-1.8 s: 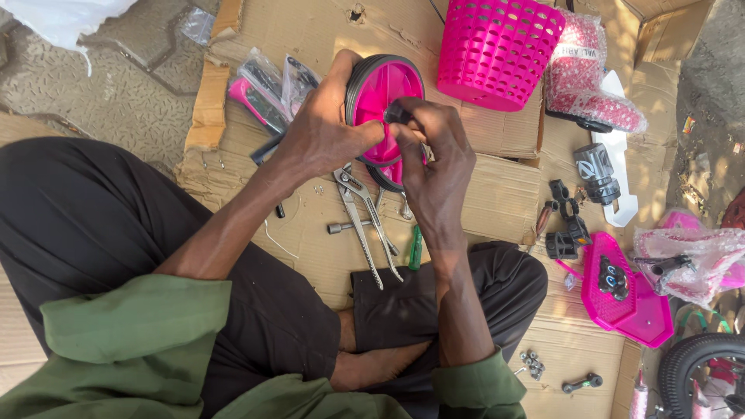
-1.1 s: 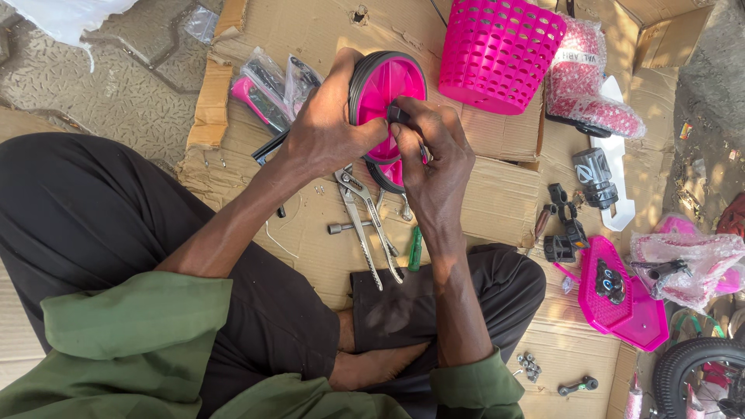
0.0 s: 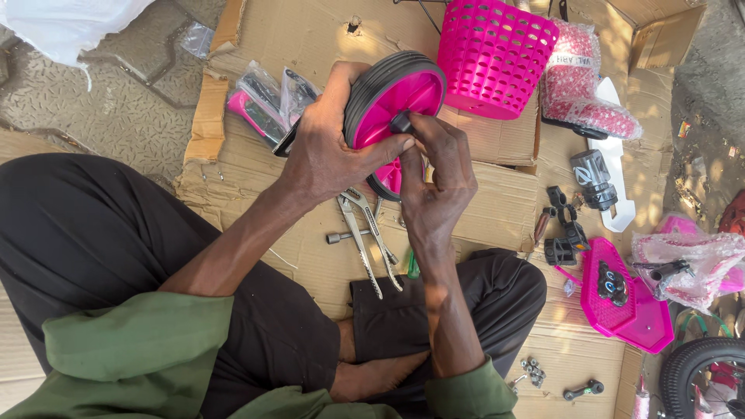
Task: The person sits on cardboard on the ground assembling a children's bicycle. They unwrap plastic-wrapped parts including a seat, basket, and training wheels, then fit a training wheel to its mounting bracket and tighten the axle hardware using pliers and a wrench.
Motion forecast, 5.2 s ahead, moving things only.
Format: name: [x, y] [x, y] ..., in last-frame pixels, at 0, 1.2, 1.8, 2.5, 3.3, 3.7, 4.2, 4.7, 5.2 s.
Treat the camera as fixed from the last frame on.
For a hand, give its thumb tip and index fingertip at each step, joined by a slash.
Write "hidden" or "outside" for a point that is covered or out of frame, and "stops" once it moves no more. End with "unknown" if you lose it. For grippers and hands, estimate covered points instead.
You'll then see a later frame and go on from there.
black plastic hub cap: [402, 121] [407, 123] [421, 119] [421, 116] [415, 122] [406, 122] [398, 118] [397, 118] [395, 125]
left hand: [412, 143]/[378, 79] [418, 157]/[386, 85] [412, 166]/[379, 74] [413, 176]/[381, 75] [417, 176]/[393, 90] [418, 153]/[401, 81] [407, 146]/[392, 73] [408, 139]/[396, 65] [397, 136]/[396, 63]
right hand: [409, 140]/[415, 118] [405, 141]/[424, 115] [416, 133]/[432, 106] [417, 133]/[434, 103] [412, 137]/[428, 112] [407, 141]/[420, 116] [402, 137]/[413, 110] [405, 136]/[408, 108] [402, 141]/[406, 117]

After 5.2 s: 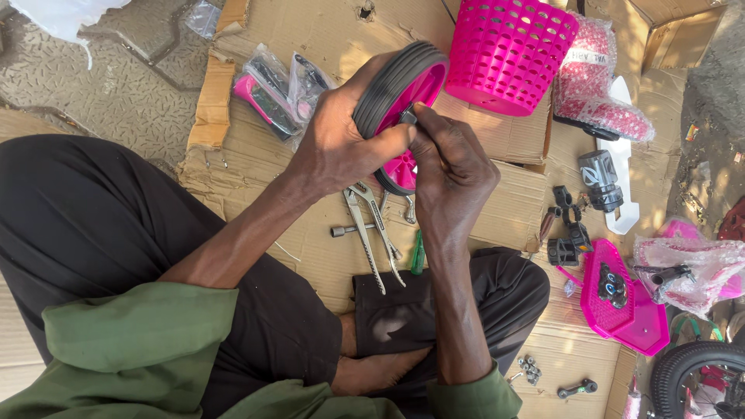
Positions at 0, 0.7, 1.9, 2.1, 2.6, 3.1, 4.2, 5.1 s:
pink training wheel with black bracket: [402, 95] [406, 103] [406, 107] [391, 101] [340, 34] [359, 70] [390, 95] [391, 99]
silver slip-joint pliers: [369, 227] [369, 227] [369, 227] [369, 227] [369, 227] [387, 228] [487, 165] [475, 171]
black plastic hub cap: [407, 118] [410, 123] [403, 130] [386, 118] [343, 32] [354, 72] [391, 104] [394, 107]
left hand: [409, 129]/[412, 53] [412, 139]/[412, 75] [390, 153]/[399, 73] [369, 128]/[391, 56] [328, 41]/[327, 1] [338, 70]/[353, 52] [390, 116]/[381, 57] [394, 113]/[389, 66]
right hand: [414, 135]/[420, 110] [414, 138]/[423, 116] [400, 145]/[466, 78] [387, 140]/[452, 72] [366, 279]/[359, 240] [359, 265]/[379, 253] [424, 215]/[497, 189] [417, 212]/[443, 191]

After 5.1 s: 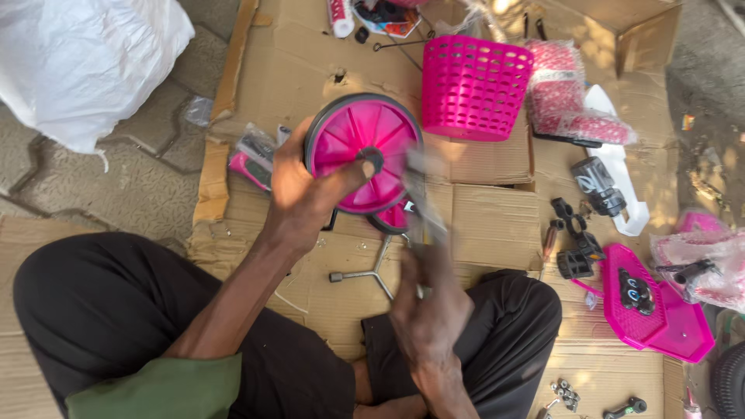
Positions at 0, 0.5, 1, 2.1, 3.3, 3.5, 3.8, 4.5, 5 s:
pink training wheel with black bracket: [364, 154] [367, 162] [360, 151] [357, 191] [364, 200] [364, 199] [366, 195] [393, 198] [572, 175]
silver slip-joint pliers: [424, 219] [418, 202] [430, 218] [429, 237] [419, 234] [456, 251] [417, 226] [382, 259] [382, 259]
black plastic hub cap: [369, 159] [373, 170] [365, 155] [370, 189] [367, 196] [363, 197] [358, 192] [348, 185] [561, 168]
left hand: [369, 166]/[359, 126] [376, 172]/[360, 125] [364, 163]/[349, 125] [330, 127]/[329, 180] [341, 150]/[357, 158] [341, 151]/[354, 164] [330, 151]/[342, 155] [320, 147]/[343, 136] [368, 189]/[367, 226]
right hand: [409, 250]/[428, 227] [401, 252]/[447, 211] [397, 259]/[450, 221] [408, 266]/[452, 226] [409, 276]/[446, 237] [430, 269]/[448, 260] [400, 267]/[441, 229] [361, 272]/[346, 262] [510, 236]/[505, 232]

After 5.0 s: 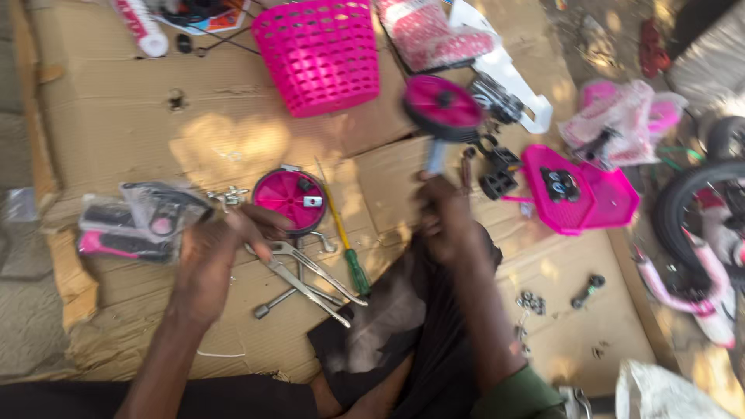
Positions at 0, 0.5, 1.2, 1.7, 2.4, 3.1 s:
pink training wheel with black bracket: [443, 107] [483, 103] [481, 111] stops
pink training wheel: [289, 203] [289, 203] [285, 196] [245, 200] [242, 202] [228, 204]
black plastic hub cap: [445, 99] [484, 96] hidden hidden hidden hidden
small square metal washer: [312, 201] [312, 201] [292, 204] [279, 205] [287, 178] [282, 181]
left hand: [236, 213]/[264, 246] [61, 167]/[112, 181] [226, 172]/[233, 173] [258, 187]/[259, 168] [234, 184]/[266, 177] [194, 188]/[246, 179]
right hand: [428, 184]/[422, 181] [481, 138]/[498, 130] [297, 205]/[303, 157] [291, 198]/[289, 189] [276, 177]/[274, 163] [295, 186]/[293, 191]

